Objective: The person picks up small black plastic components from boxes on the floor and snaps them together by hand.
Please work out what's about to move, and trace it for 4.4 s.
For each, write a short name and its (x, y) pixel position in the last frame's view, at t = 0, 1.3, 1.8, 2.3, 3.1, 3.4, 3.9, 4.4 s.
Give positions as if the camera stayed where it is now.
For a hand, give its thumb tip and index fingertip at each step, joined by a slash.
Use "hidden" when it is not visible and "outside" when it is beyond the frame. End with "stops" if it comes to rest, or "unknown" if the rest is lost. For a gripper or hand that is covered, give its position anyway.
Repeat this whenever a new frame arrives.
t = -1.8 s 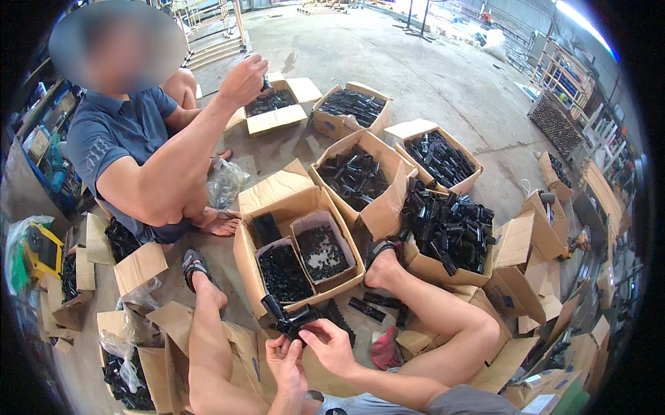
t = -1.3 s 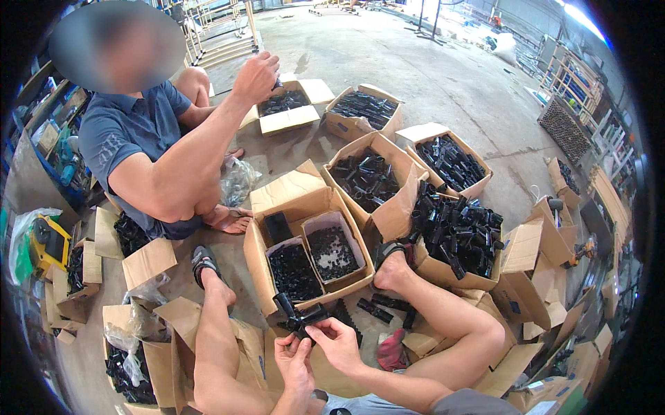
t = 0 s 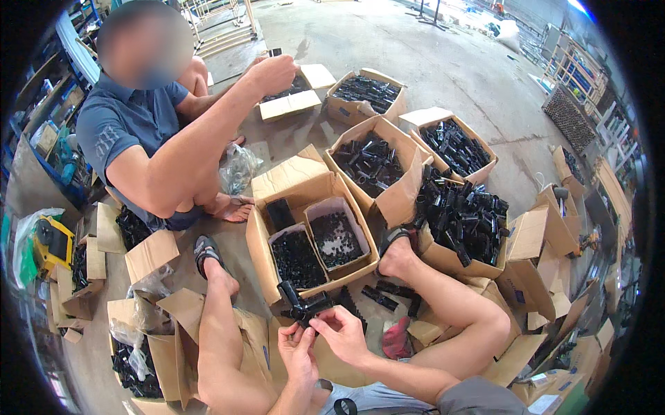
black angled connector half: hidden hidden hidden hidden (336, 319) (306, 319) stops
black angled connector half: hidden hidden hidden hidden (346, 312) (363, 300) (337, 309) (336, 313)
left hand: (311, 330)/(295, 328) (329, 337)/(328, 334) (347, 337)/(346, 331) (348, 340)/(343, 332) (342, 334)/(344, 320) (317, 323)/(314, 317) (325, 332)/(326, 316) (331, 338)/(326, 325)
right hand: (316, 325)/(320, 316) (359, 324)/(360, 317) (326, 304)/(334, 296) (334, 301)/(338, 294) (348, 318)/(345, 302) (361, 307)/(363, 300) (341, 314)/(343, 310) (340, 319)/(340, 315)

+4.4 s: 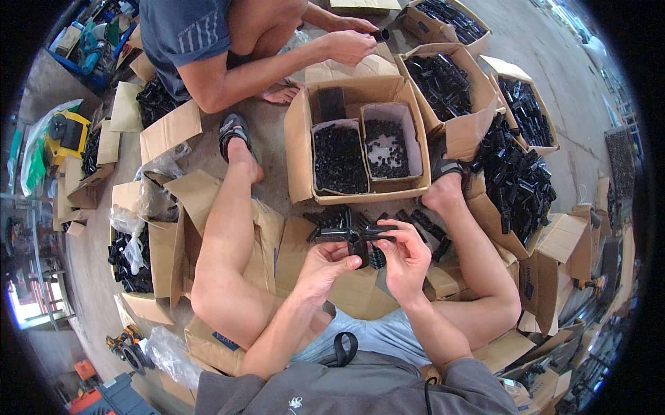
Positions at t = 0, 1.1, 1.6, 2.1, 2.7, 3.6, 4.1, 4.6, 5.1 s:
black angled connector half: (336, 236) (288, 228) (301, 231) (309, 237) (339, 232) (332, 232) (322, 222) (314, 221) (313, 221)
black angled connector half: (375, 232) (311, 200) (325, 209) (344, 221) (345, 229) (341, 236) (342, 216) stops
small black bolt: hidden hidden (330, 221) (337, 237) hidden hidden hidden hidden hidden
small black nut: hidden hidden hidden hidden hidden hidden (363, 202) (335, 226) (336, 230)
left hand: (359, 260)/(356, 243) (314, 229)/(307, 218) (325, 240)/(322, 223) (341, 253)/(330, 234) (345, 246)/(339, 233) (332, 236)/(332, 231) (330, 235)/(326, 230) stops
right hand: (378, 241)/(380, 236) (339, 172)/(339, 168) (334, 224)/(339, 219) (342, 240)/(346, 235) (344, 236)/(345, 232) (383, 155)/(381, 155) (372, 203)/(369, 196) (338, 230)/(339, 222) (342, 230)/(342, 223)

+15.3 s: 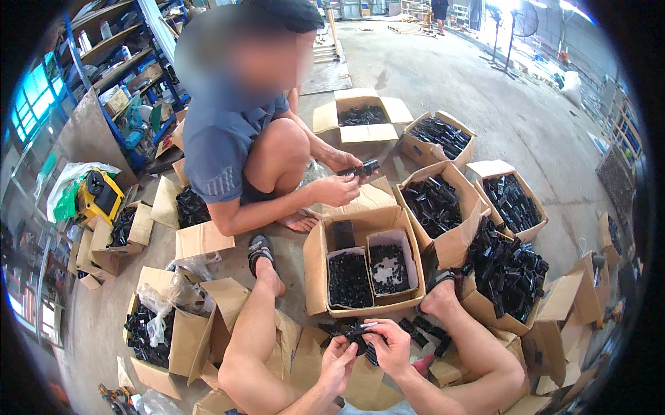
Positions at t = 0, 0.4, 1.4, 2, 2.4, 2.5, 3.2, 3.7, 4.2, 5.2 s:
black angled connector half: (337, 330) (341, 327) (341, 338) (346, 334) (348, 340) (346, 338) (340, 343) (328, 341) (328, 339) (341, 337)
black angled connector half: (365, 331) (368, 336) (360, 351) (359, 344) (362, 356) (361, 355) (352, 350) (345, 345) (345, 349) (363, 354)
long black half-pipe clamp: (414, 332) (414, 332) (411, 331) (412, 336) (375, 348) (362, 345) (352, 343) (337, 338) (337, 338) (354, 339)
left hand: (350, 343)/(349, 338) (345, 335)/(347, 322) (346, 344)/(349, 335) (357, 343)/(353, 326) (358, 349)/(358, 335) (358, 350)/(357, 334) (355, 352)/(354, 337) (343, 349)/(337, 337) (343, 346)/(340, 337) (351, 347)/(350, 333)
right hand: (367, 336)/(369, 329) (370, 347)/(374, 340) (413, 344)/(422, 334) (415, 344)/(422, 337) (380, 358)/(381, 335) (368, 361)/(369, 335) (361, 359)/(359, 337) (363, 293)/(361, 293) (359, 289)/(358, 289) (364, 343)/(363, 338)

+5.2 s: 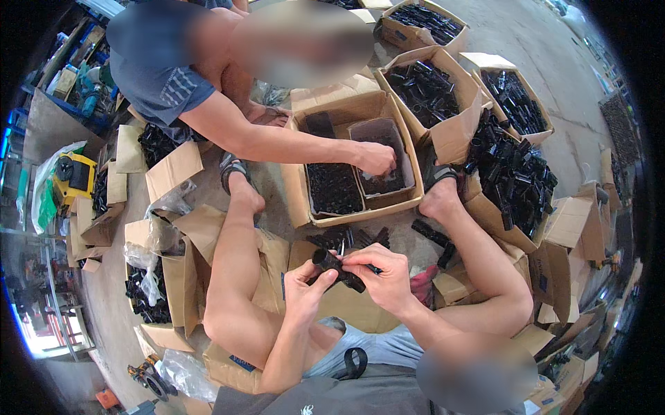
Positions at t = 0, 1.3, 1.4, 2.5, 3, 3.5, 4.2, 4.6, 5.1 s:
black angled connector half: (323, 261) (341, 247) (340, 243) (331, 251) (328, 248) (327, 246) (329, 256) (326, 246) (324, 246)
black angled connector half: (350, 279) (350, 275) (350, 275) (335, 271) (341, 266) (339, 270) stops
long black half-pipe clamp: (338, 264) (349, 251) (350, 248) (340, 252) (338, 246) (336, 247) stops
small black nut: hidden hidden hidden hidden (350, 240) (337, 250) hidden hidden hidden
left hand: (337, 272)/(334, 255) (341, 257)/(344, 251) (338, 256)/(342, 250) (322, 253)/(324, 251) (325, 254)/(321, 252) stops
right hand: (350, 266)/(348, 261) (354, 255)/(359, 241) (351, 255)/(355, 240) (377, 177)/(377, 169) (357, 242)/(351, 235) (341, 254)/(342, 248) stops

